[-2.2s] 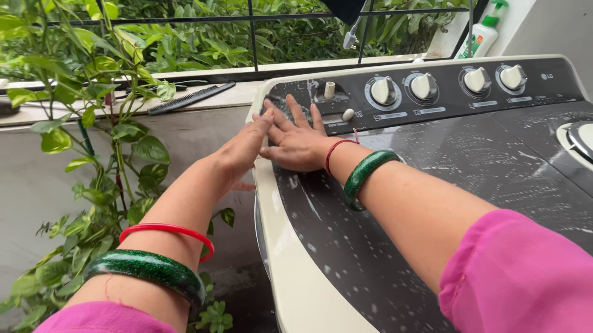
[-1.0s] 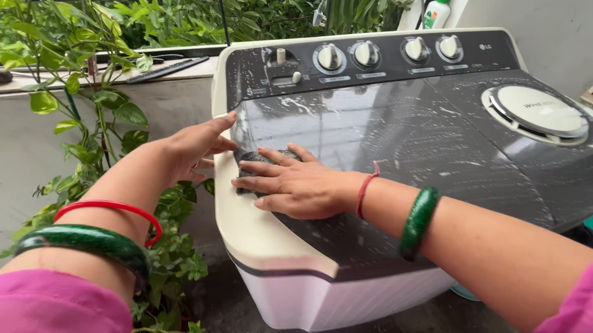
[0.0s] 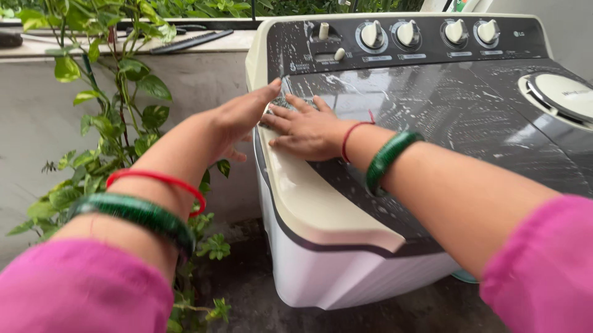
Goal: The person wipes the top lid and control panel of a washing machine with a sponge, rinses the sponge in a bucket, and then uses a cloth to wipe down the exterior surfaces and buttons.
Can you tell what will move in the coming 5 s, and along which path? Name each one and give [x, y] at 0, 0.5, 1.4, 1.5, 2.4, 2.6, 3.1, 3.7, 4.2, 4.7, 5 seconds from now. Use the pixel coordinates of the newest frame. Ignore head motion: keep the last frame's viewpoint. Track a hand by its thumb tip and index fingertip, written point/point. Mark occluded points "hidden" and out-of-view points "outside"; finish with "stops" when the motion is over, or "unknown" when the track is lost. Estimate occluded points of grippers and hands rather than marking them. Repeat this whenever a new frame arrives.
dark green scrub pad: [281, 107] [380, 131] [431, 130] [397, 132] [366, 122] [410, 96] [384, 91] [391, 82] [390, 92] [444, 63] [398, 23]
left hand: [279, 80]/[270, 89] [348, 108]/[320, 113] [371, 183]/[338, 145] [366, 193]/[334, 132] [344, 179]/[327, 117] [339, 167]/[326, 111] [332, 153]/[319, 95] [346, 145]/[326, 88] [352, 131]/[319, 81] [374, 87]/[357, 47] [372, 86]/[344, 23]
right hand: [271, 144]/[262, 116] [366, 154]/[360, 123] [406, 155]/[404, 121] [379, 162]/[372, 127] [362, 147]/[348, 121] [391, 110]/[392, 91] [374, 110]/[371, 90] [381, 99]/[381, 78] [397, 109]/[377, 93] [461, 61]/[437, 57] [408, 23]/[397, 18]

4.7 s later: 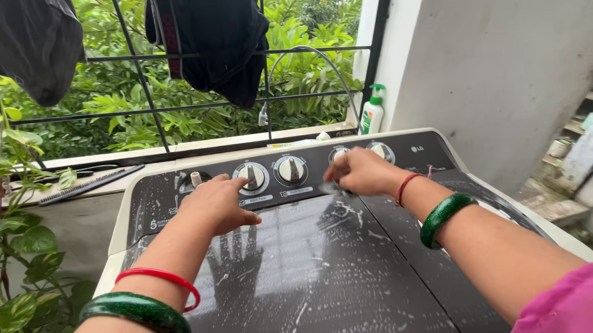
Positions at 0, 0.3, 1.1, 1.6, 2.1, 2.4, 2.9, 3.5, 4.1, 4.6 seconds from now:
dark green scrub pad: [334, 186] [279, 157] [267, 162] [267, 158] [281, 167] [272, 154] [267, 151] [336, 176] [311, 141] [315, 153]
left hand: [259, 225]/[245, 181] [263, 219]/[231, 161] [258, 229]/[239, 160] [257, 228]/[242, 158] [263, 224]/[247, 156] [265, 224]/[248, 157] [263, 226]/[248, 157] [290, 220]/[273, 156] [292, 220]/[280, 154] [297, 216]/[283, 154]
right hand: [348, 183]/[327, 180] [286, 157]/[279, 151] [270, 209]/[274, 163] [266, 202]/[274, 158] [274, 213]/[283, 169] [267, 203]/[278, 156] [270, 180]/[276, 144] [329, 204]/[343, 170] [295, 193]/[309, 142] [307, 209]/[313, 158]

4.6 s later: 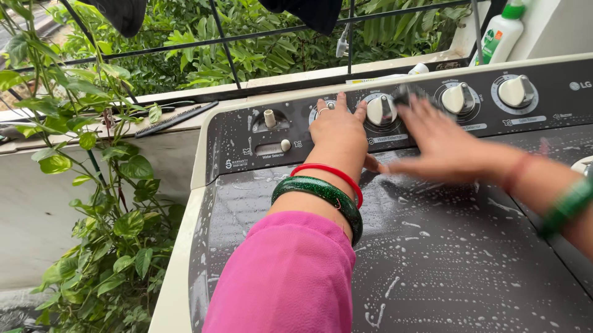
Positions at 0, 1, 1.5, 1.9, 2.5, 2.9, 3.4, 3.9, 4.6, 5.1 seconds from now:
dark green scrub pad: [409, 100] [401, 86] [399, 159] [369, 147] [298, 150] [320, 157] [296, 139] [298, 125] [304, 162] [385, 140]
left hand: [377, 179]/[364, 100] [374, 182]/[366, 100] [360, 183]/[354, 141] [302, 170]/[298, 133] [293, 188]/[288, 117] [292, 192]/[285, 117] [289, 193]/[283, 120] [292, 190]/[287, 121] [294, 190]/[289, 120] [333, 183]/[316, 118]
right hand: [390, 171]/[403, 107] [402, 124]/[390, 98] [404, 174]/[390, 159] [368, 136]/[357, 124] [315, 168]/[299, 130] [308, 143]/[317, 133] [293, 191]/[297, 132] [283, 216]/[297, 127] [290, 238]/[310, 149] [338, 201]/[367, 136]

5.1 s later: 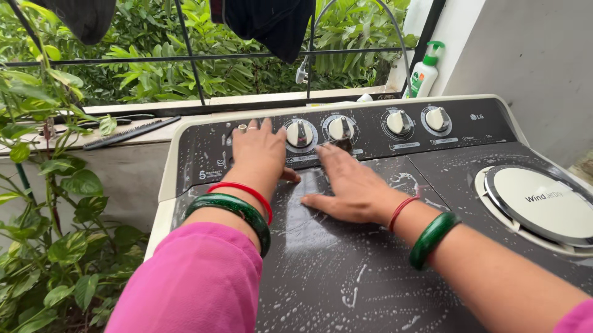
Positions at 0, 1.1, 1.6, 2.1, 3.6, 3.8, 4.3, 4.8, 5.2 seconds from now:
dark green scrub pad: [339, 148] hidden [322, 170] [294, 190] [385, 184] [394, 194] [421, 222] [452, 254] [400, 327]
left hand: [297, 186]/[281, 130] [295, 190]/[283, 126] [291, 190]/[281, 133] [248, 189]/[247, 182] [264, 201]/[241, 210] [285, 210]/[256, 225] [324, 239]/[288, 248] [322, 265]/[298, 261] [309, 331]/[314, 271]
right hand: [304, 198]/[324, 145] [290, 156]/[315, 116] [306, 196]/[317, 148] [286, 207]/[300, 176] [364, 203]/[375, 173] [303, 248]/[310, 205] [395, 245]/[393, 205] [458, 283]/[433, 239] outside/[403, 324]

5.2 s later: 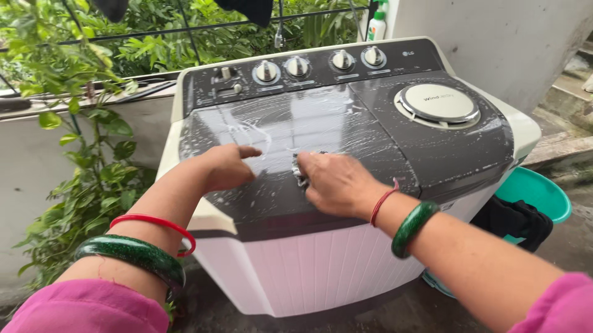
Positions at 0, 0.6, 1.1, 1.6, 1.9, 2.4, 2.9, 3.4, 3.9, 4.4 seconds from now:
dark green scrub pad: [303, 169] [291, 144] [294, 146] [245, 158] hidden hidden hidden hidden hidden hidden
left hand: [252, 182]/[261, 155] [252, 169]/[243, 128] [238, 178]/[222, 145] [216, 131]/[216, 153] [230, 143]/[208, 154] [245, 174]/[219, 149] [263, 201]/[243, 161] [261, 211]/[241, 166] [265, 215]/[244, 168] [277, 217]/[247, 164]
right hand: [311, 182]/[308, 171] [310, 126]/[313, 118] [293, 154]/[299, 142] [250, 184]/[250, 153] [248, 163]/[247, 140] [268, 190]/[266, 158] [297, 191]/[297, 157] [298, 186]/[301, 154] [294, 183]/[298, 147] [292, 180]/[296, 146]

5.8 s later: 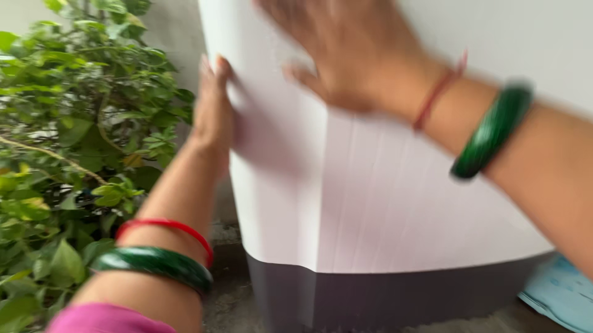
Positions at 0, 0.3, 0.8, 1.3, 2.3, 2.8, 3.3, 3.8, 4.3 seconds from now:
dark green scrub pad: hidden [271, 197] [249, 114] outside [229, 188] [242, 187] [257, 186] [273, 185] outside
left hand: [219, 64]/[204, 61] [201, 103]/[199, 101] [198, 123]/[203, 136] [189, 124]/[199, 139] [160, 124]/[191, 138] [148, 119]/[179, 136] [144, 104]/[173, 121] [175, 58]/[183, 73] [290, 69]/[261, 9]

